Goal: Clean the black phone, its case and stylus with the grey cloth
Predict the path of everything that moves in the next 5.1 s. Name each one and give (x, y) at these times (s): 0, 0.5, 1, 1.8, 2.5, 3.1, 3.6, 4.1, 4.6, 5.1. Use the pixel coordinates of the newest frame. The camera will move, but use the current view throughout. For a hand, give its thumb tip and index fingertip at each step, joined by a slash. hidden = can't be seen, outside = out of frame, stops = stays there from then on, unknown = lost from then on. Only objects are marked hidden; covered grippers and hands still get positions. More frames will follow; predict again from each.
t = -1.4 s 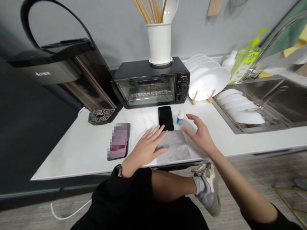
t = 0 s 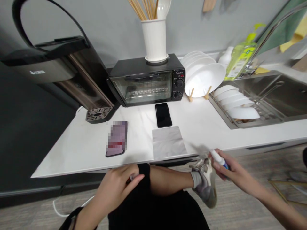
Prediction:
small white spray bottle with blue label: (220, 160) (198, 155) (181, 136) hidden hidden (174, 160) (203, 125) (195, 106) stops
small clear bottle cap: (132, 177) (143, 134) (145, 135) (145, 135) (145, 135) (166, 160) hidden hidden hidden hidden
left hand: (141, 173)/(133, 181) (149, 130)/(148, 137) (151, 131)/(148, 138) (151, 131)/(148, 139) (151, 132)/(147, 139) (177, 160)/(165, 164) (173, 146)/(170, 152) (170, 113)/(157, 111) (162, 120)/(155, 112) (165, 122)/(162, 110)
right hand: (212, 162)/(210, 161) (197, 146)/(189, 146) (174, 138)/(166, 129) (173, 139)/(167, 132) (174, 138)/(170, 134) (182, 162)/(169, 152) (195, 129)/(197, 114) (201, 111)/(210, 99) (171, 110)/(167, 110) (172, 101)/(171, 109)

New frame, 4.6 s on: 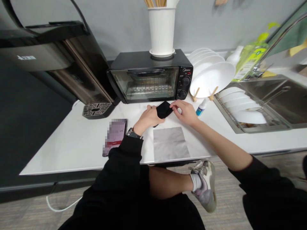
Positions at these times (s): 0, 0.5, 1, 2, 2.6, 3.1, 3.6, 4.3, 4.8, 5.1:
black phone: (164, 111) (171, 112) (173, 114) (174, 112) (172, 105) (173, 106) (147, 95) (166, 111) (166, 113) (166, 114)
translucent grey phone case with black rim: hidden hidden hidden hidden (173, 108) (174, 108) (170, 115) (182, 119) (178, 121) (173, 116)
left hand: (163, 120)/(157, 111) (167, 122)/(165, 109) (168, 123)/(168, 107) (170, 121)/(169, 104) (171, 117)/(165, 100) (172, 117)/(168, 97) (152, 99)/(143, 82) (165, 119)/(166, 103) unknown
right hand: (174, 110)/(170, 109) (177, 100)/(174, 109) (179, 101)/(174, 108) (182, 96)/(177, 103) (182, 97)/(178, 103) (180, 98)/(179, 97) (177, 101)/(178, 98) (186, 105)/(181, 99) (184, 108)/(179, 101) (183, 110)/(181, 101)

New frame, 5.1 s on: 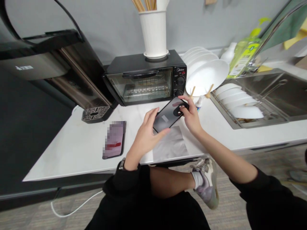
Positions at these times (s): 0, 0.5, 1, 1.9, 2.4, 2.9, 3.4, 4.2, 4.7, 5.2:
grey cloth: (169, 144) (174, 139) (178, 126) (180, 126) (184, 126) (176, 133) (165, 138) (182, 127) (167, 141) (163, 141)
translucent grey phone case with black rim: (170, 114) (154, 136) (169, 136) (170, 137) (174, 136) (174, 136) (176, 135) (171, 136) (174, 137) (175, 136)
left hand: (165, 123)/(161, 106) (152, 145)/(144, 129) (168, 146)/(162, 124) (166, 148)/(162, 125) (167, 150)/(163, 125) (167, 150)/(160, 124) (163, 149)/(159, 124) (165, 150)/(158, 124) (164, 150)/(156, 124) (162, 151)/(157, 125)
right hand: (179, 107)/(178, 98) (182, 133)/(182, 132) (182, 136)/(180, 132) (169, 145)/(174, 129) (180, 142)/(182, 129) (175, 152)/(175, 138) (156, 162)/(159, 145) (176, 147)/(177, 134) (164, 156)/(164, 147) (152, 163)/(157, 150)

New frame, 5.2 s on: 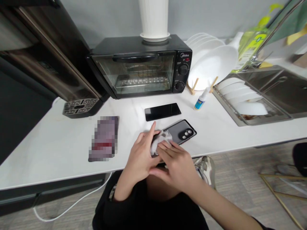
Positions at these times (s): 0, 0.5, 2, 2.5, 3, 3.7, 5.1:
grey cloth: (161, 141) (169, 132) (162, 141) (168, 131) (171, 127) (163, 138) (168, 143)
right hand: (150, 168)/(155, 151) (153, 158)/(165, 137) (158, 160)/(160, 152) (156, 151)/(162, 139) (161, 145)/(170, 131) (151, 164)/(160, 140) (164, 162)/(166, 144)

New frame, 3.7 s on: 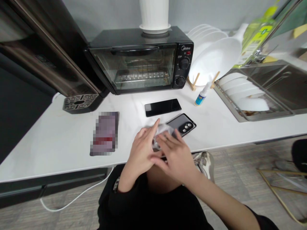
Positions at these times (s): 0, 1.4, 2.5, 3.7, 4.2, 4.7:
grey cloth: (163, 133) (167, 138) (163, 137) (161, 138) (160, 136) (168, 120)
right hand: (150, 158)/(159, 135) (164, 156)/(166, 139) (153, 162)/(158, 142) (149, 167)/(157, 144) (145, 161)/(158, 135) (159, 139)/(169, 124)

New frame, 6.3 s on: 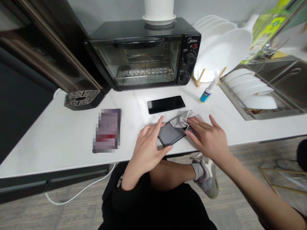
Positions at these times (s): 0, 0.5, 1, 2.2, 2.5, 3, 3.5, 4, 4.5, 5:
grey cloth: (183, 120) (176, 128) (167, 139) (163, 136) (180, 117) (181, 117) (174, 131) (167, 137) (163, 136) (166, 129)
right hand: (183, 134)/(183, 123) (179, 144)/(179, 132) (169, 157)/(170, 142) (159, 164)/(163, 141) (175, 138)/(182, 121) (178, 134)/(181, 121) (176, 149)/(176, 131) (163, 161)/(165, 140) (153, 165)/(159, 140) (155, 152)/(164, 131)

